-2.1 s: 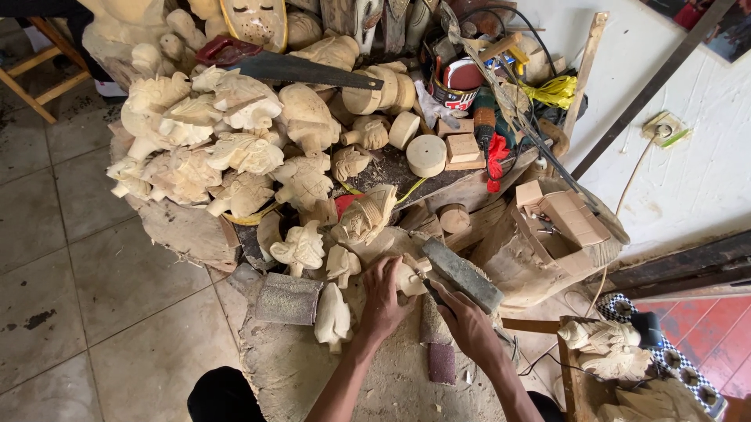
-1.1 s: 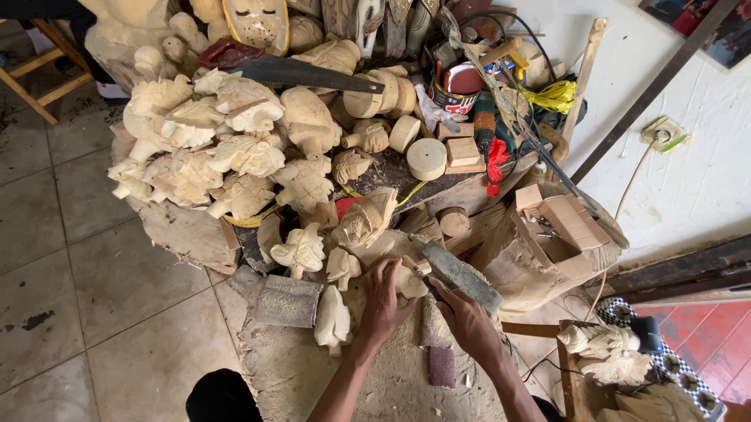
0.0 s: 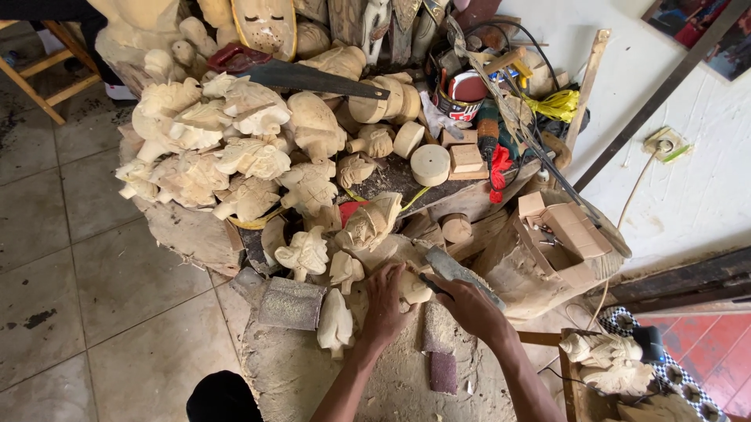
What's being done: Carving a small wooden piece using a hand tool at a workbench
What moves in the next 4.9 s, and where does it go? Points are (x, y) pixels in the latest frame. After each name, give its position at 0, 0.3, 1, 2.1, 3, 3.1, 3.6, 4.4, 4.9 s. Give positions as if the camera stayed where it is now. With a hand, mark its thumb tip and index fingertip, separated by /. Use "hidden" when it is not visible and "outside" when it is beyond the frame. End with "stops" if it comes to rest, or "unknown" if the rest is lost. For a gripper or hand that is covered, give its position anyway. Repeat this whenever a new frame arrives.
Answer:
black-handled carving knife: (431, 284) (431, 278) (432, 280) (432, 269) (440, 281) (438, 285) (435, 278) (435, 282) (453, 286)
right hand: (438, 295)/(425, 272) (434, 286)/(424, 268) (437, 284)/(420, 268) (439, 274)/(419, 260) (442, 290)/(431, 273) (441, 292)/(429, 276) (439, 285)/(424, 265) (444, 285)/(425, 270) (461, 298)/(450, 273)

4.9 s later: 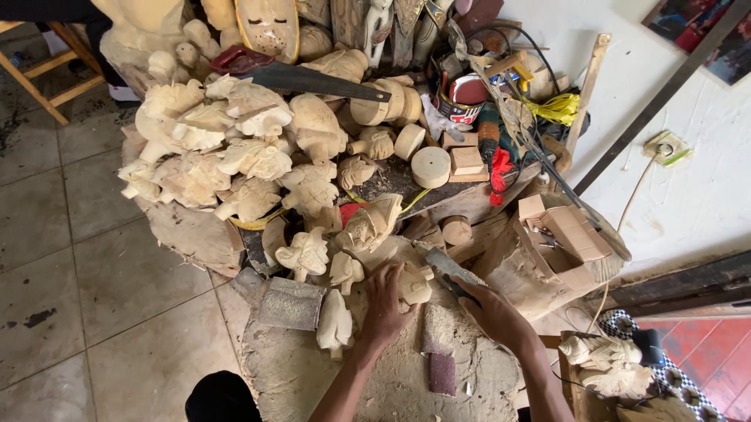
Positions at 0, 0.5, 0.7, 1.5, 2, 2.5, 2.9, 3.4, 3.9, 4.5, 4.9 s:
black-handled carving knife: (453, 287) (449, 300) (439, 301) (426, 293) (433, 289) stops
left hand: (417, 305)/(402, 263) (419, 300)/(397, 264) (424, 299)/(399, 262) (415, 292)/(390, 261) (414, 291)/(389, 261) (414, 290)/(389, 260) (413, 291)/(390, 260) (412, 291)/(390, 261) (413, 292)/(390, 261) (411, 296)/(393, 261) (406, 299)/(396, 263)
right hand: (461, 299)/(450, 274) (453, 312)/(447, 284) (444, 313)/(438, 286) (429, 303)/(425, 280) (436, 301)/(437, 275) (430, 303)/(427, 279) (430, 305)/(427, 281) (432, 305)/(430, 280) (433, 304)/(430, 279) stops

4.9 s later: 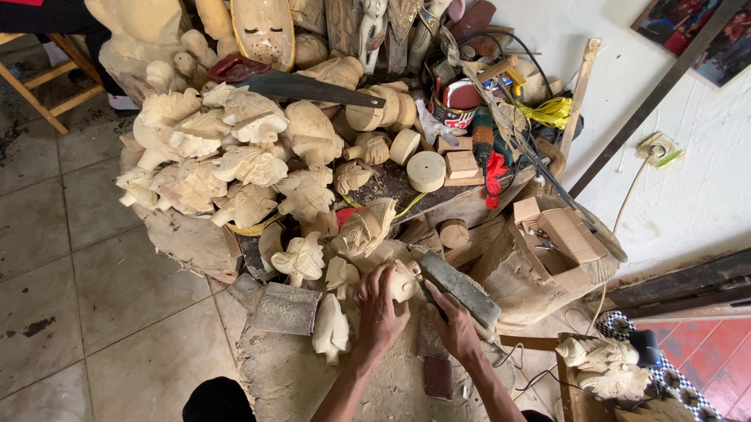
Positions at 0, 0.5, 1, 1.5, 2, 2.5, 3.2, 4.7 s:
small carved wooden puppet head: (401, 281) (401, 278) (407, 282) (408, 285) (401, 290) (405, 283) (404, 276) (400, 265)
left hand: (401, 303)/(391, 267) (412, 297)/(387, 254) (433, 310)/(397, 256) (414, 309)/(400, 259) (401, 310)/(400, 262) (409, 294)/(406, 267) (429, 306)/(405, 273) (419, 294)/(395, 261)
right hand: (430, 307)/(430, 281) (435, 304)/(436, 279) (434, 302)/(437, 277) (439, 300)/(445, 274) (438, 298)/(443, 272) (438, 299)/(443, 272) (436, 299)/(438, 272) (431, 304)/(432, 278)

